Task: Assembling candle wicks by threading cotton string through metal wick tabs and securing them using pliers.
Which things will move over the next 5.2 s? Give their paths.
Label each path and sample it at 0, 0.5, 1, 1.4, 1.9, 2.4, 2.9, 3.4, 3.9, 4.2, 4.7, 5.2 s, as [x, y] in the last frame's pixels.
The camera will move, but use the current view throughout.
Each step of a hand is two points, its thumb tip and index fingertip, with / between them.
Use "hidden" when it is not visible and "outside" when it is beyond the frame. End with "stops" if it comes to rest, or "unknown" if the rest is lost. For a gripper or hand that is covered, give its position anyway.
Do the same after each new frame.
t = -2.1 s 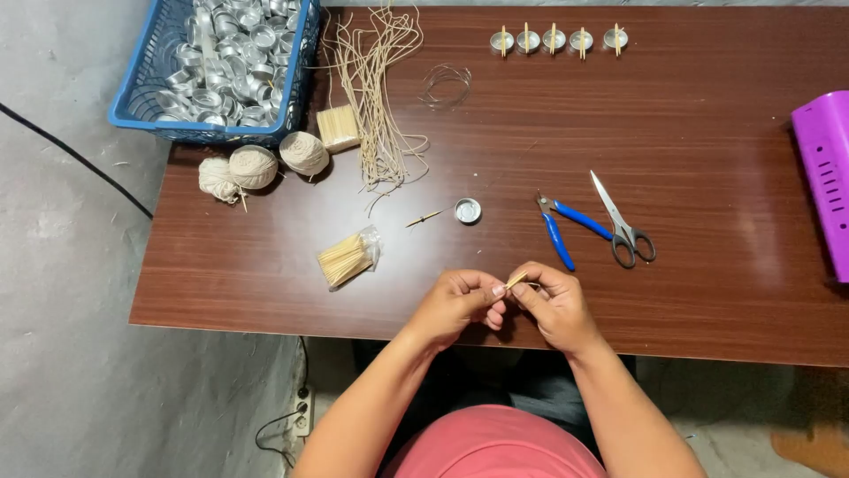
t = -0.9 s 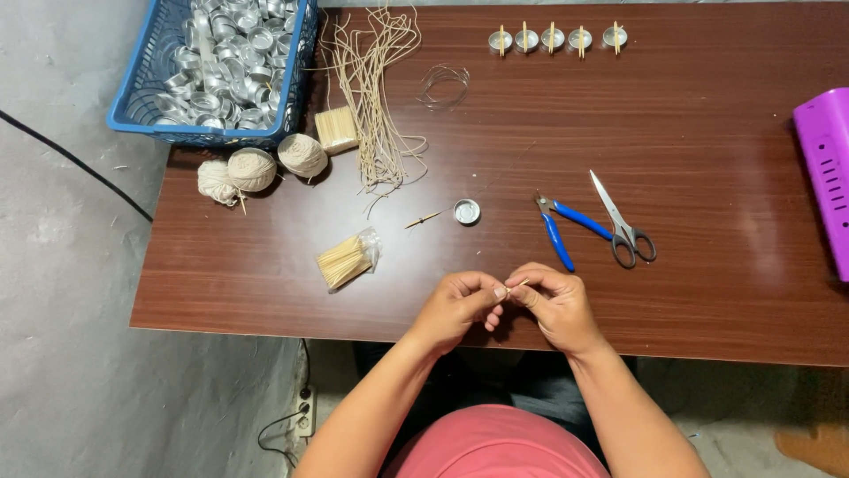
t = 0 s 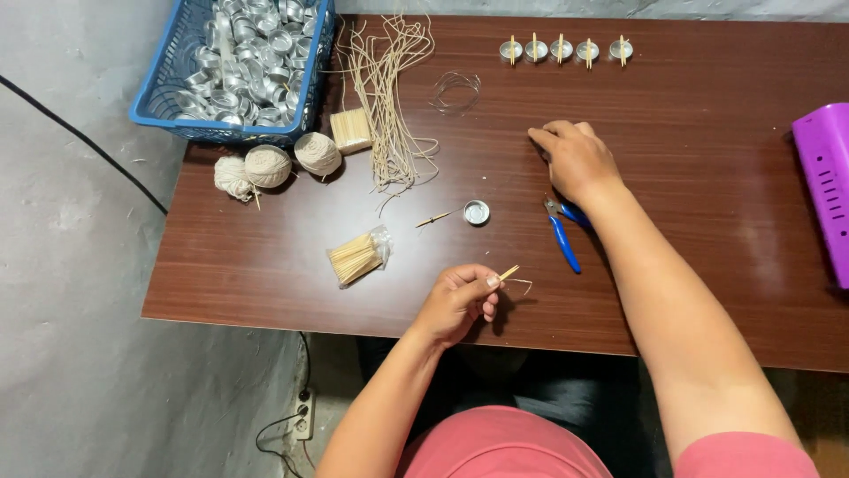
pair of wooden sticks with cotton wick: [503, 276] [505, 277] [504, 280] [489, 321] [478, 295] [489, 307] [496, 305] [497, 300] [492, 297] [491, 294] [494, 295] [506, 314]
toothpick with thin wire attached: [432, 219] [411, 231] [419, 231] [444, 248] [536, 299] [588, 328] [582, 328] [582, 331] [591, 336] [598, 335] [611, 337] [605, 307]
left hand: [497, 281]/[497, 283] [498, 281]/[499, 284] [497, 284]/[498, 287] [482, 323]/[481, 333] [467, 302]/[473, 309] [479, 316]/[487, 312] [476, 321]/[485, 309] [474, 318]/[488, 301] [480, 299]/[488, 301] [478, 297]/[489, 301] [488, 294]/[498, 289] [498, 311]/[505, 309]
right hand: [553, 154]/[535, 139] [525, 148]/[523, 145] [520, 117]/[515, 121] [632, 134]/[628, 133] [499, 303]/[500, 281] [490, 313]/[490, 298] [495, 309]/[497, 304] [496, 301]/[496, 299] [493, 299]/[493, 292] [493, 301]/[489, 291] [500, 296]/[492, 288] [517, 301]/[504, 306]

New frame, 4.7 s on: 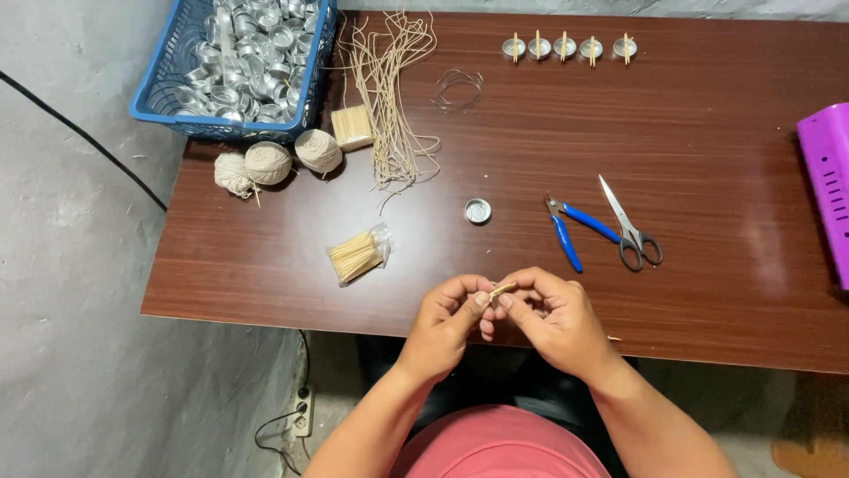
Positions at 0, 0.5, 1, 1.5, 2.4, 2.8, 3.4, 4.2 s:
pair of wooden sticks with cotton wick: [494, 295] [506, 314] [512, 331] [494, 298] [503, 317] [511, 320] [520, 326] [519, 333]
toothpick with thin wire attached: [612, 339] [606, 308] [601, 280] [601, 293] hidden hidden hidden hidden
left hand: [488, 294]/[498, 289] [498, 311]/[504, 309] [505, 328]/[510, 329] [489, 298]/[495, 292] [496, 316]/[499, 309] [503, 318]/[504, 309] [514, 325]/[514, 331] [513, 333]/[506, 344]
right hand: [500, 297]/[492, 288] [517, 301]/[504, 306] [513, 313]/[522, 312] [501, 303]/[505, 303] [511, 313]/[499, 316] [515, 318]/[510, 318] [523, 320]/[523, 328] [521, 330]/[518, 335]

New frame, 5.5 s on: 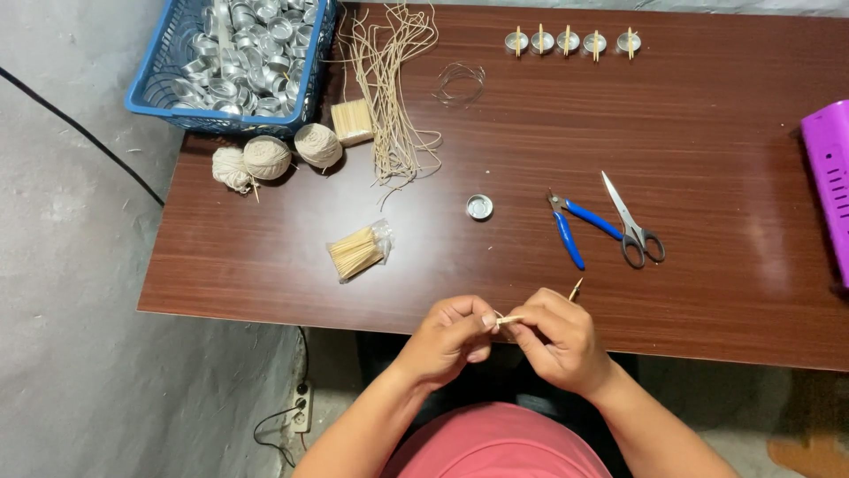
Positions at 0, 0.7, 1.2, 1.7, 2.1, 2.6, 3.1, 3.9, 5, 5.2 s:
pair of wooden sticks with cotton wick: [501, 321] [489, 312] [500, 339] [485, 300] [475, 270] stops
toothpick with thin wire attached: [574, 291] [578, 310] [569, 281] [573, 287] [570, 264] [568, 243] [562, 237] [562, 237] [553, 227] [541, 219]
blue-handled cutting pliers: [570, 219] [570, 219] [570, 219] [570, 219] [570, 219] [569, 217] [636, 200] [495, 307] stops
left hand: [495, 314]/[494, 323] [481, 309]/[477, 325] [495, 335]/[491, 344] [477, 299]/[485, 306] [467, 275]/[473, 277] [466, 272]/[472, 273] [460, 272]/[465, 274] [462, 274]/[467, 272] stops
right hand: [509, 321]/[505, 323] [500, 327]/[499, 325] [505, 317]/[502, 323] [505, 309]/[495, 310] [528, 269]/[518, 262] [564, 252]/[582, 224] [634, 231]/[640, 227] [519, 314]/[489, 318] [515, 309]/[497, 320] [515, 309]/[498, 320]

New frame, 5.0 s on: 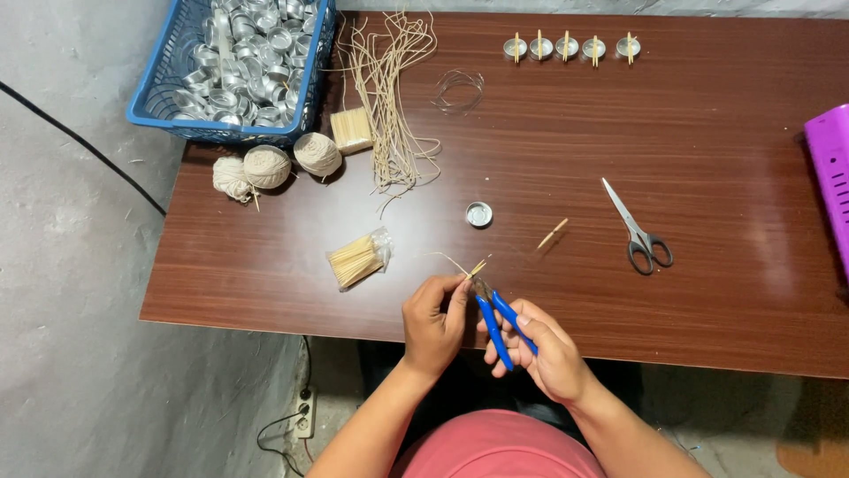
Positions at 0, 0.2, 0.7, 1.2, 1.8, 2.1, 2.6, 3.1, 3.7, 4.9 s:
pair of wooden sticks with cotton wick: [472, 274] [472, 273] [473, 274] [471, 271] [469, 272] [462, 269] [474, 282] [498, 320] [501, 323] [504, 323]
toothpick with thin wire attached: [552, 234] [540, 225] [544, 230] [499, 202] [510, 208] [529, 204] stops
blue-handled cutting pliers: [495, 313] [494, 312] [496, 310] [495, 313] [496, 307] [518, 305] [550, 263] stops
left hand: [465, 284]/[467, 283] [465, 284]/[467, 283] [466, 284]/[468, 283] [464, 282]/[465, 280] [463, 283]/[466, 282] [455, 278]/[460, 280] [466, 284]/[470, 286] [492, 325]/[492, 326] [494, 326]/[494, 331] [493, 327]/[495, 322]
right hand: [516, 316]/[497, 326] [515, 315]/[498, 326] [517, 311]/[505, 325] [518, 314]/[493, 321] [516, 310]/[514, 332] [539, 314]/[519, 320] [545, 292]/[563, 264] [508, 322]/[503, 311] [508, 328]/[510, 318] [514, 330]/[513, 313]

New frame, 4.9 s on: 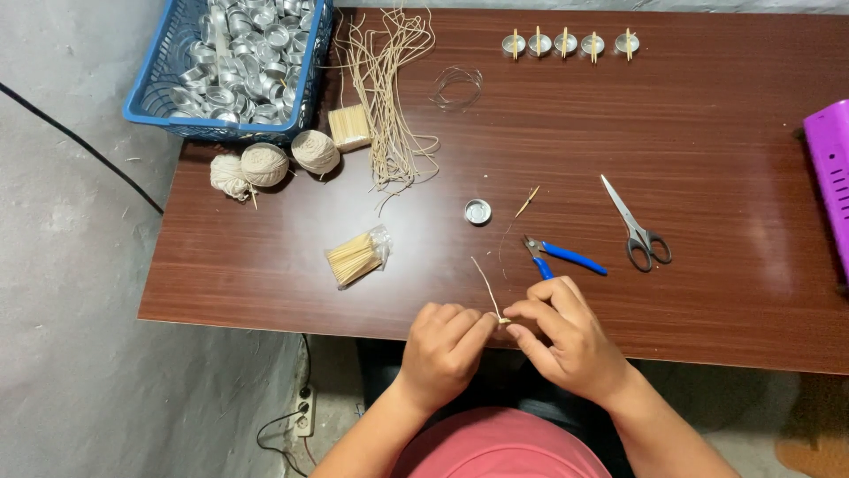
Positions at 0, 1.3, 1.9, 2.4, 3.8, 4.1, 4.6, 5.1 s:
pair of wooden sticks with cotton wick: [501, 321] [471, 300] [496, 315] [482, 308] [460, 270] [456, 267] [443, 258] [449, 267]
black-handled scissors: [634, 230] [634, 230] [634, 230] [634, 230] [634, 242] [626, 247] [538, 288] [495, 329]
left hand: [490, 325]/[492, 320] [471, 304]/[476, 312] [490, 320]/[495, 331] [480, 315]/[484, 326] [459, 281]/[468, 285] [462, 281]/[466, 283] [447, 269]/[455, 269] [453, 280]/[457, 287]
right hand: [511, 328]/[510, 311] [561, 305]/[556, 309] [508, 315]/[504, 322] [515, 306]/[511, 311] [641, 266]/[656, 243] [645, 269]/[644, 237] [547, 324]/[519, 288] [503, 373]/[486, 340]

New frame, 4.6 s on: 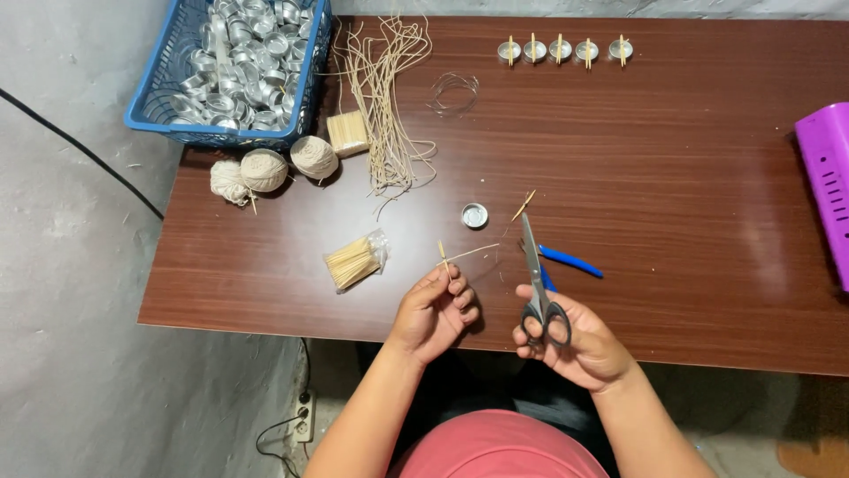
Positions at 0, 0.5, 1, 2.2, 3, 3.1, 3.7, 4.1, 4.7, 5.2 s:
pair of wooden sticks with cotton wick: [444, 260] [450, 269] [458, 272] [463, 270] [463, 270] [464, 270] [462, 246] [475, 212] stops
black-handled scissors: [539, 289] [496, 330] [495, 325] [498, 321] [498, 320] [502, 318] [631, 249] [628, 252] [625, 253] [621, 247]
left hand: [449, 272]/[456, 271] [454, 282]/[458, 289] [463, 285]/[461, 293] [467, 283]/[469, 290] [467, 284]/[469, 290] [468, 284]/[468, 291] [460, 254]/[460, 264] [467, 219]/[461, 220] [470, 217]/[462, 224] [470, 226]/[467, 219]
right hand: [548, 325]/[520, 290] [504, 374]/[487, 342] [498, 358]/[484, 339] [501, 349]/[490, 338] [499, 352]/[489, 337] [502, 346]/[495, 336] [620, 267]/[644, 256] [616, 268]/[638, 260] [613, 272]/[632, 258] [624, 272]/[622, 257]

